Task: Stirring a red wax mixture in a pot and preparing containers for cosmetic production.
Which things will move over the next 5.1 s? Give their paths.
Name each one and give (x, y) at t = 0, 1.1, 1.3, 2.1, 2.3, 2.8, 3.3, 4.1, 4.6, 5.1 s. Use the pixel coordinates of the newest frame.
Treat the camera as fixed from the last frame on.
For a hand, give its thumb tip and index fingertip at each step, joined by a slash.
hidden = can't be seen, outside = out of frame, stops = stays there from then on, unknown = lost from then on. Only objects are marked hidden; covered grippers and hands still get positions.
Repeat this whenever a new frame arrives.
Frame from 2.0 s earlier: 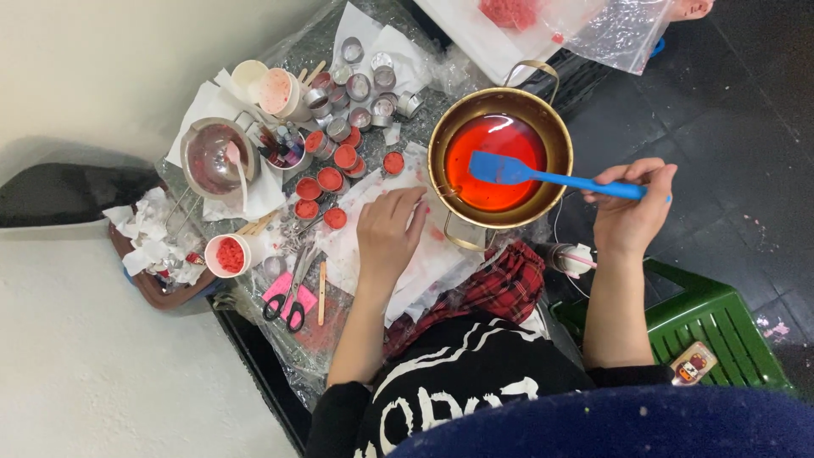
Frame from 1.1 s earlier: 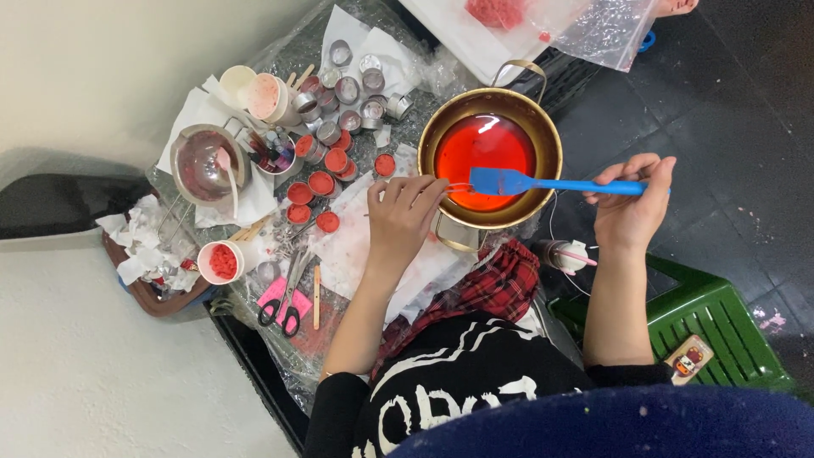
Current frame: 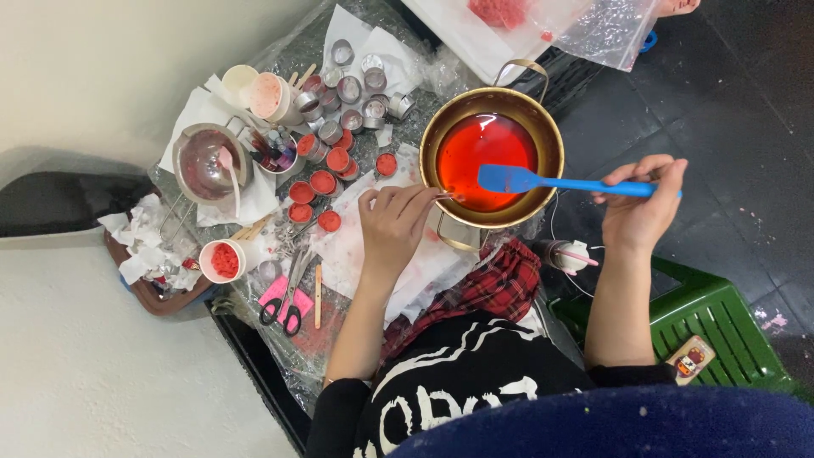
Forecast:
blue silicone spatula: (567, 184) (548, 162) (542, 160) (519, 160) (515, 161) (514, 160) (522, 161) (511, 158) (515, 159) (521, 154)
pink tweezers: (439, 197) (397, 211) stops
left hand: (431, 202)/(435, 190) (401, 212)/(398, 200) (401, 213)/(398, 200) (399, 215)/(395, 203) stops
right hand: (685, 164)/(639, 179) (602, 161)/(586, 166) (591, 157)/(578, 161) (562, 159)/(554, 166) (559, 161)/(549, 169) (561, 162)/(550, 168) (574, 163)/(561, 171) (567, 158)/(551, 165) (566, 158)/(552, 166) (580, 147)/(563, 154)

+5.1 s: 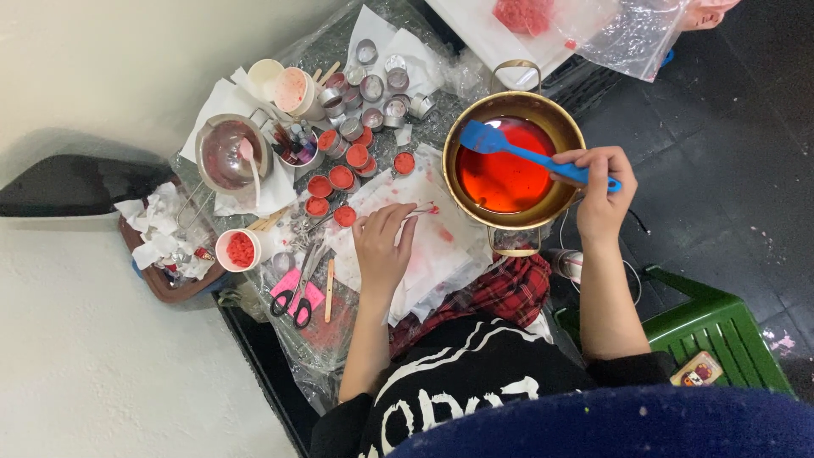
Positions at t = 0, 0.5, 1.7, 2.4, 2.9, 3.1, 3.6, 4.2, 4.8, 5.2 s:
blue silicone spatula: (539, 160) (541, 161) (512, 169) (510, 167) (517, 165) (522, 165) (543, 181) (547, 189) stops
pink tweezers: (412, 212) (412, 214) (477, 245) (481, 245) hidden hidden hidden (433, 164) (446, 124) (449, 120)
left hand: (415, 218)/(412, 208) (417, 219)/(414, 207) (480, 251)/(476, 239) (484, 252)/(482, 241) (485, 253)/(482, 243) (486, 254)/(481, 243) (475, 247)/(468, 235) (440, 171)/(434, 159) (443, 132)/(436, 127) (443, 128)/(437, 130)
right hand: (599, 156)/(581, 163) (584, 167)/(570, 173) (515, 204)/(515, 189) (511, 205)/(512, 186) (523, 198)/(527, 182) (527, 201)/(534, 187) (566, 196)/(561, 190) (566, 202)/(564, 198) (557, 208)/(557, 202) (557, 208)/(557, 202)

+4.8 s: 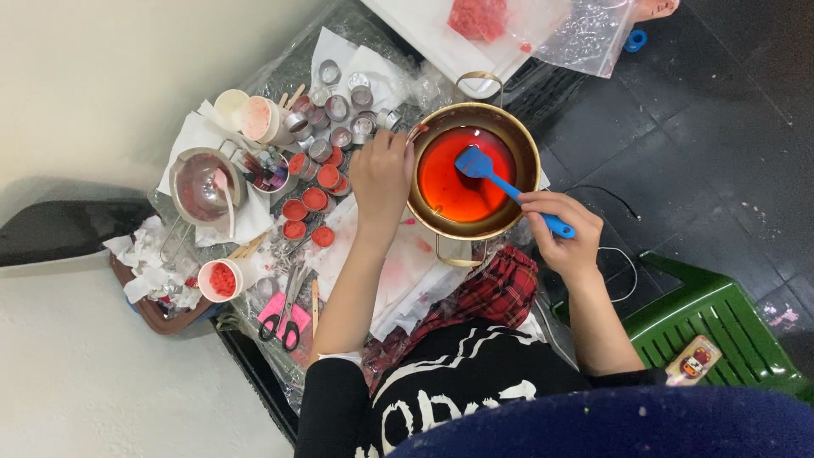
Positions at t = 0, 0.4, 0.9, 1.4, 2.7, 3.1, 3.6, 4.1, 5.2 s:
pink tweezers: (412, 137) (415, 133) (409, 134) (415, 131) (414, 133) (416, 129) (418, 127) (419, 133) (376, 229)
left hand: (410, 146)/(402, 141) (410, 141)/(404, 144) (404, 141)/(399, 139) (409, 140)/(403, 143) (408, 142)/(402, 143) (411, 139)/(405, 143) (414, 143)/(410, 142) (414, 148)/(409, 150) (386, 225)/(376, 215)
right hand: (530, 210)/(528, 205) (529, 210)/(528, 205) (529, 209)/(529, 204) (529, 209)/(529, 204) (531, 210)/(530, 204) (532, 209)/(532, 203) (532, 209)/(532, 203) (534, 210)/(532, 204) (548, 208)/(570, 204)

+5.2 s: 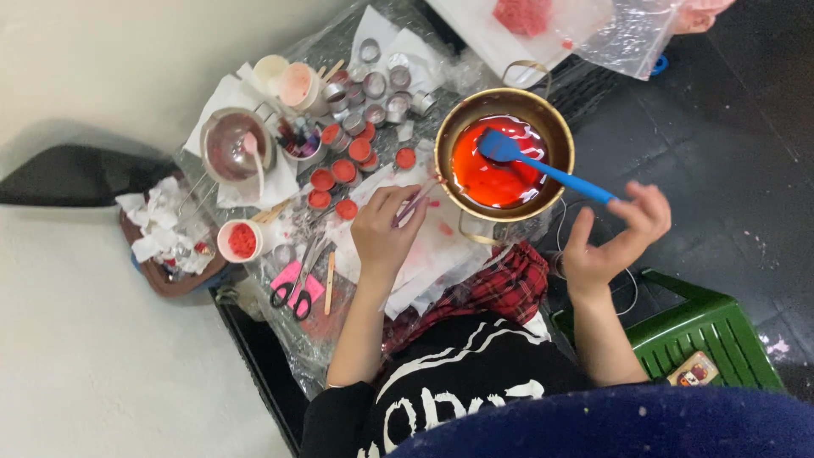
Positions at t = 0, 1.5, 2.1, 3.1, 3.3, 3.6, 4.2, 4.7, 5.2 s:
blue silicone spatula: (549, 172) (535, 153) stops
pink tweezers: (413, 204) (319, 295) (333, 284) (336, 279) stops
wooden craft stick: hidden (311, 288) (341, 274) (341, 271) (344, 270) (343, 263) (345, 268) (345, 262) (345, 270)
left hand: (423, 201)/(416, 189) (325, 290)/(315, 288) (336, 277)/(330, 284) (337, 271)/(334, 281) (337, 271)/(335, 280) (338, 271)/(336, 280) (342, 272)/(338, 281) (343, 272)/(340, 283) (339, 278)/(337, 280)
right hand: (585, 203)/(612, 199) (344, 263)/(334, 260) (372, 266)/(373, 262) (371, 263)/(373, 261) (372, 263)/(376, 261) (373, 259)/(377, 257) (372, 263)/(374, 258) (370, 256)/(377, 250) (372, 263)/(376, 256)

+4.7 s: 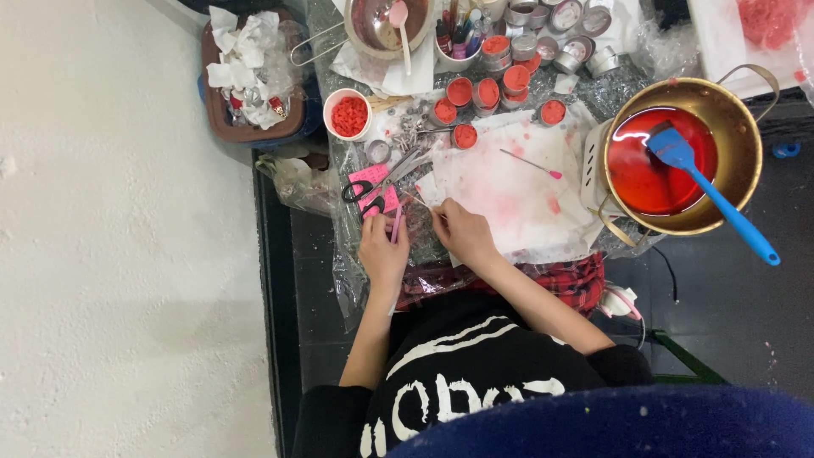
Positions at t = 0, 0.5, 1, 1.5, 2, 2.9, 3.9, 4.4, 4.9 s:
pink tweezers: (397, 223) (394, 221) (376, 223) (358, 226) (375, 221) (404, 212) (365, 199) (522, 225) (556, 260)
wooden craft stick: (429, 209) (428, 217) (429, 214) (418, 229) (427, 259) stops
black-handled scissors: (385, 184) (385, 184) (385, 184) (385, 184) (385, 184) (385, 184) (378, 177) (384, 203) (384, 203)
left hand: (402, 219)/(393, 228) (394, 222)/(392, 224) (394, 223)/(391, 225) (365, 216)/(356, 213) (389, 215)/(386, 206) (402, 218)/(399, 212) (381, 202)/(366, 188) (521, 231)/(521, 202) (537, 261)/(539, 229)
right hand: (432, 217)/(443, 214) (432, 224)/(441, 220) (435, 222)/(444, 218) (425, 233)/(431, 228) (411, 212)/(407, 201) (419, 193)/(414, 186) (429, 211)/(431, 206) (524, 237)/(534, 214) (564, 270)/(567, 255)

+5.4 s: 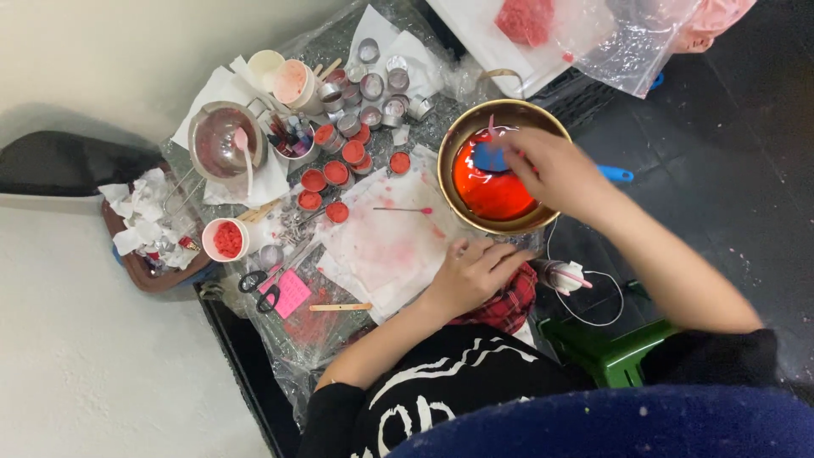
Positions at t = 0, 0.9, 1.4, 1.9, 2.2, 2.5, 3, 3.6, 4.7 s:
pink tweezers: (493, 132) (508, 99) (514, 101) (514, 101) (520, 103) (527, 122) (486, 194) (375, 261) (345, 279)
left hand: (512, 270)/(527, 251) (472, 250)/(464, 234) (470, 250)/(462, 234) (471, 250)/(463, 235) (469, 251)/(463, 235) (469, 250)/(464, 232) (452, 249)/(447, 226) (360, 269)/(352, 262) (324, 288)/(323, 276)
right hand: (504, 156)/(493, 135) (518, 102)/(524, 93) (529, 105)/(534, 97) (522, 105)/(527, 98) (531, 108)/(533, 101) (536, 130)/(538, 120) (497, 206)/(496, 192) (383, 267)/(379, 254) (358, 284)/(355, 274)

